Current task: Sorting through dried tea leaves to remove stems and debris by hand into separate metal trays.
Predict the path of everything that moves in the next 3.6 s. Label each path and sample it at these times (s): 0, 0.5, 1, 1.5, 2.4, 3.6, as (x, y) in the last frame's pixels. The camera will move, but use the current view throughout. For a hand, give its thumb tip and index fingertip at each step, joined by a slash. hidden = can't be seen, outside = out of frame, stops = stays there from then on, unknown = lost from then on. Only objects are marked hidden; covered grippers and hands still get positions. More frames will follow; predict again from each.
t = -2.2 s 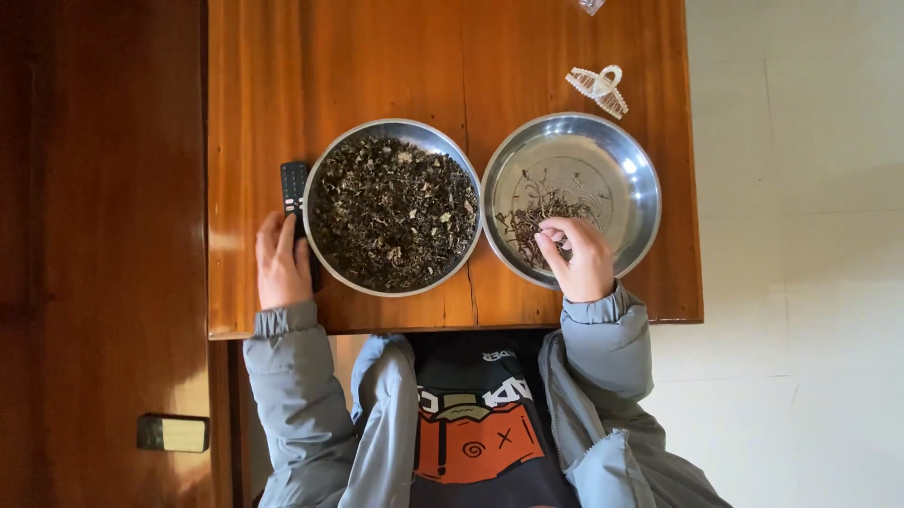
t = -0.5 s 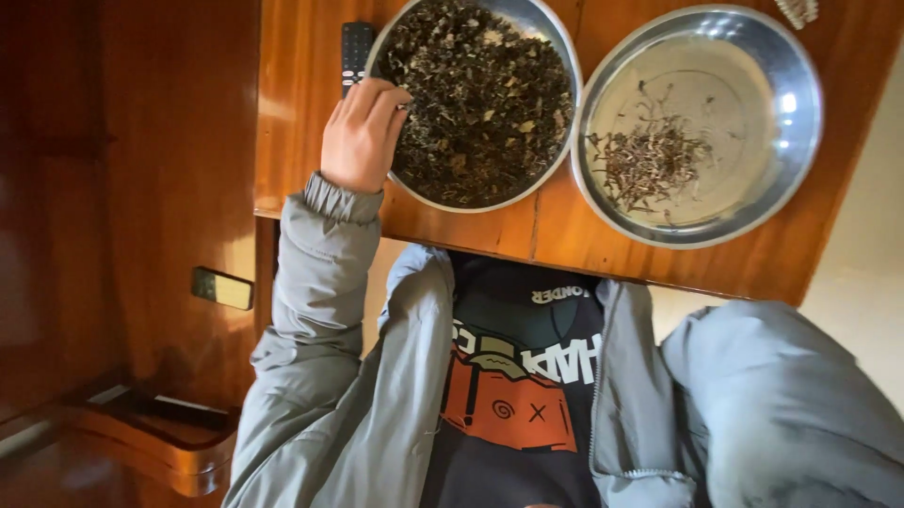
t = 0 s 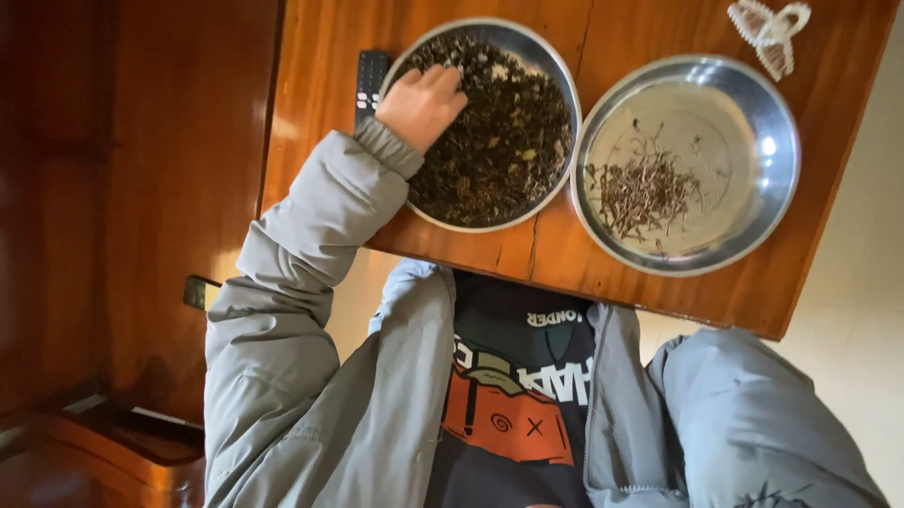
left hand: (452, 103)/(454, 100) (463, 98)/(460, 102) (443, 129)/(445, 130) (484, 168)/(485, 170) (535, 239)/(533, 246) outside

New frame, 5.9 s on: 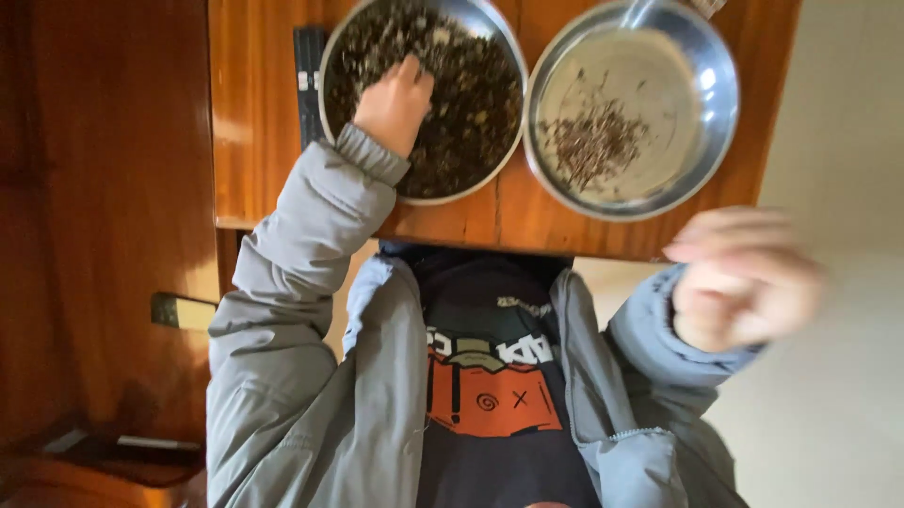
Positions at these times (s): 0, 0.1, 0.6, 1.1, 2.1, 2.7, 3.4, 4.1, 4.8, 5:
handful of dried tea leaves: hidden hidden hidden hidden hidden hidden hidden (386, 88) (409, 112) (411, 115)
left hand: (418, 95)/(415, 99) (419, 104)/(413, 106) (415, 116)/(417, 103) (417, 105)/(417, 102) (421, 105)/(417, 108) (444, 134)/(436, 64) (438, 130)/(436, 83) (381, 56)/(397, 60) (396, 107)/(409, 83) (414, 130)/(410, 85)
right hand: (709, 306)/(709, 265) (665, 277)/(668, 250) (577, 203)/(565, 193) (554, 197)/(542, 192) (549, 180)/(546, 175) (537, 184)/(534, 179) (529, 179)/(523, 176) (505, 171)/(503, 168) (420, 118)/(425, 107) (414, 114)/(417, 100)

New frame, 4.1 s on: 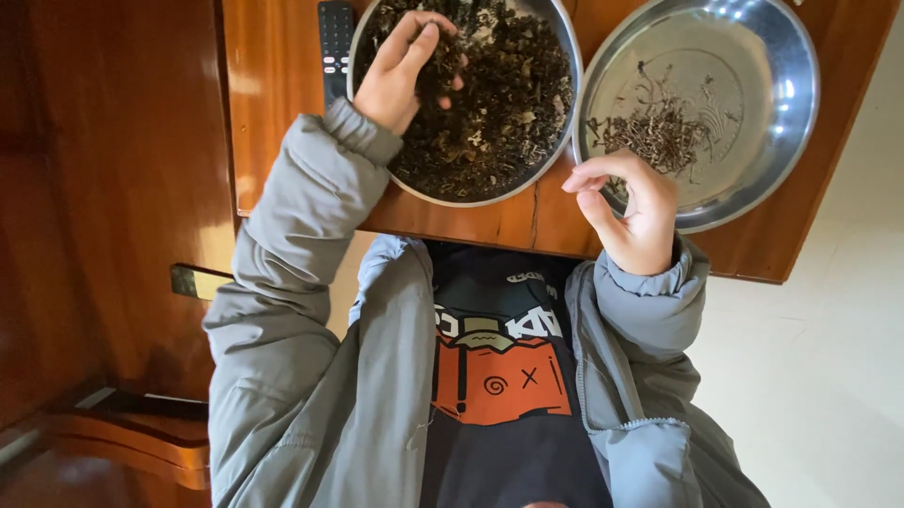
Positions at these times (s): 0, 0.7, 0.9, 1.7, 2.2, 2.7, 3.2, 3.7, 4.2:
handful of dried tea leaves: (439, 68) (466, 98) (465, 99) (457, 93) (459, 93) (457, 92) (458, 94) (458, 92) (461, 85)
left hand: (437, 30)/(453, 33) (451, 91)/(467, 64) (467, 115)/(467, 65) (423, 90)/(462, 53) (424, 93)/(455, 50) (415, 92)/(454, 52) (415, 94)/(454, 50) (423, 99)/(451, 53) (422, 97)/(461, 52)
right hand: (580, 181)/(575, 176) (480, 108)/(488, 98) (472, 103)/(480, 89) (469, 98)/(478, 95) (503, 98)/(504, 103) (686, 148)/(699, 147) (480, 129)/(490, 125) (553, 138)/(555, 144) (469, 116)/(475, 108)

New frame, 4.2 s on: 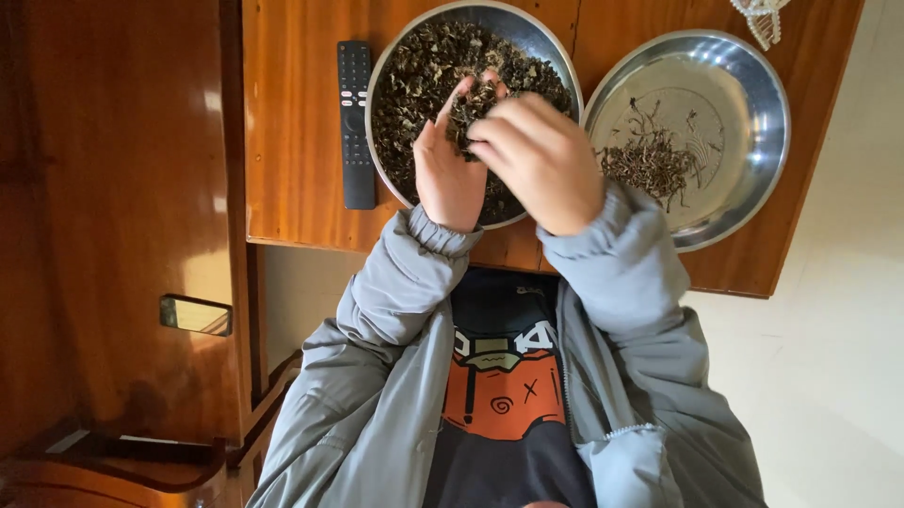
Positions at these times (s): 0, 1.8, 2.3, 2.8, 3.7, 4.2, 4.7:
handful of dried tea leaves: (469, 113) (474, 122) (482, 125) (478, 125) (475, 131) (475, 133) (485, 142)
left hand: (433, 124)/(469, 84) (442, 119)/(472, 83) (451, 124)/(478, 83) (449, 123)/(477, 82) (446, 128)/(474, 90) (460, 139)/(472, 95) (468, 134)/(484, 97)

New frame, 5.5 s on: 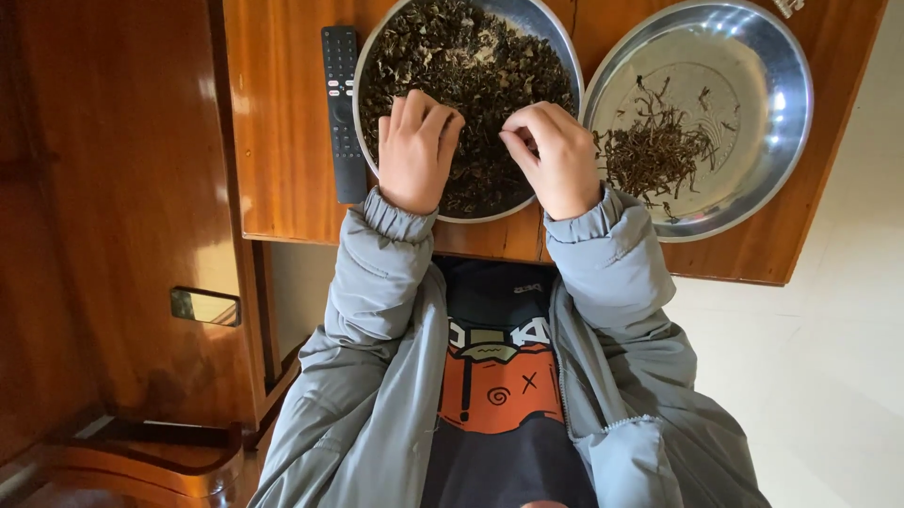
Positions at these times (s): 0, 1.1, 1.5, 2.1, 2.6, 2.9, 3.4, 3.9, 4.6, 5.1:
left hand: (460, 115)/(453, 124) (482, 145)/(471, 150) (484, 156)/(474, 156) (474, 123)/(458, 114) (466, 124)/(453, 120) (455, 109)/(444, 116) (461, 130)/(452, 110) (456, 148)/(443, 114) (454, 152)/(445, 142) (454, 145)/(444, 143)
right hand: (511, 121)/(508, 126) (495, 138)/(492, 144) (537, 133)/(535, 131) (692, 141)/(680, 139) (676, 138)/(674, 133) (535, 145)/(553, 141) (482, 128)/(492, 130) (482, 123)/(486, 126) (466, 114)/(472, 113) (462, 113)/(472, 118)

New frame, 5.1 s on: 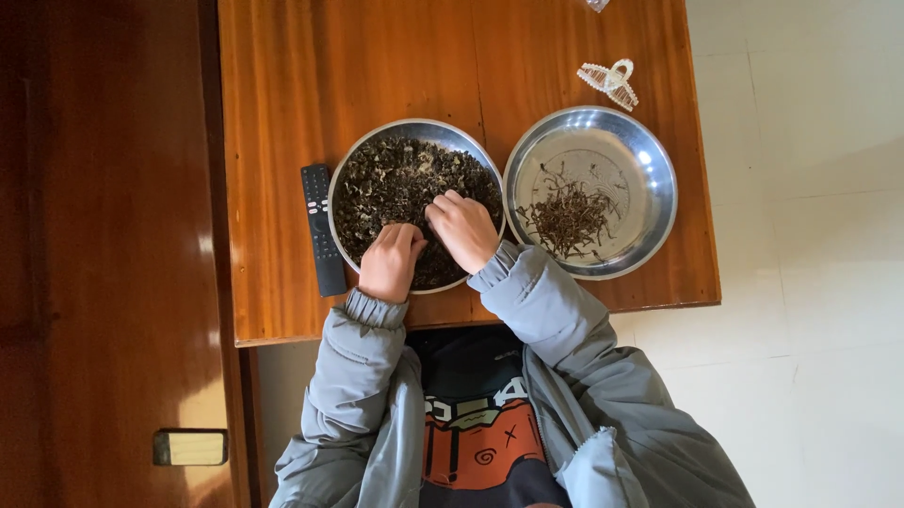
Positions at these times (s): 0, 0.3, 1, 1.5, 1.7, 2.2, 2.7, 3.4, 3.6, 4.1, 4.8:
left hand: (424, 241)/(417, 240) (421, 242)/(410, 239) (417, 235)/(408, 240) (429, 221)/(412, 209) (411, 206)/(412, 210) (412, 208)/(408, 205) (446, 213)/(439, 206) (438, 212)/(440, 210) (438, 219)/(438, 208) (433, 205)/(433, 207) (434, 213)/(421, 200)
right hand: (427, 217)/(436, 220) (440, 223)/(448, 220) (446, 206)/(443, 202) (447, 212)/(453, 209) (453, 213)/(456, 212) (495, 204)/(504, 208) (590, 205)/(597, 211) (573, 213)/(582, 217) (573, 215)/(580, 219) (583, 211)/(583, 223) (573, 205)/(581, 211)

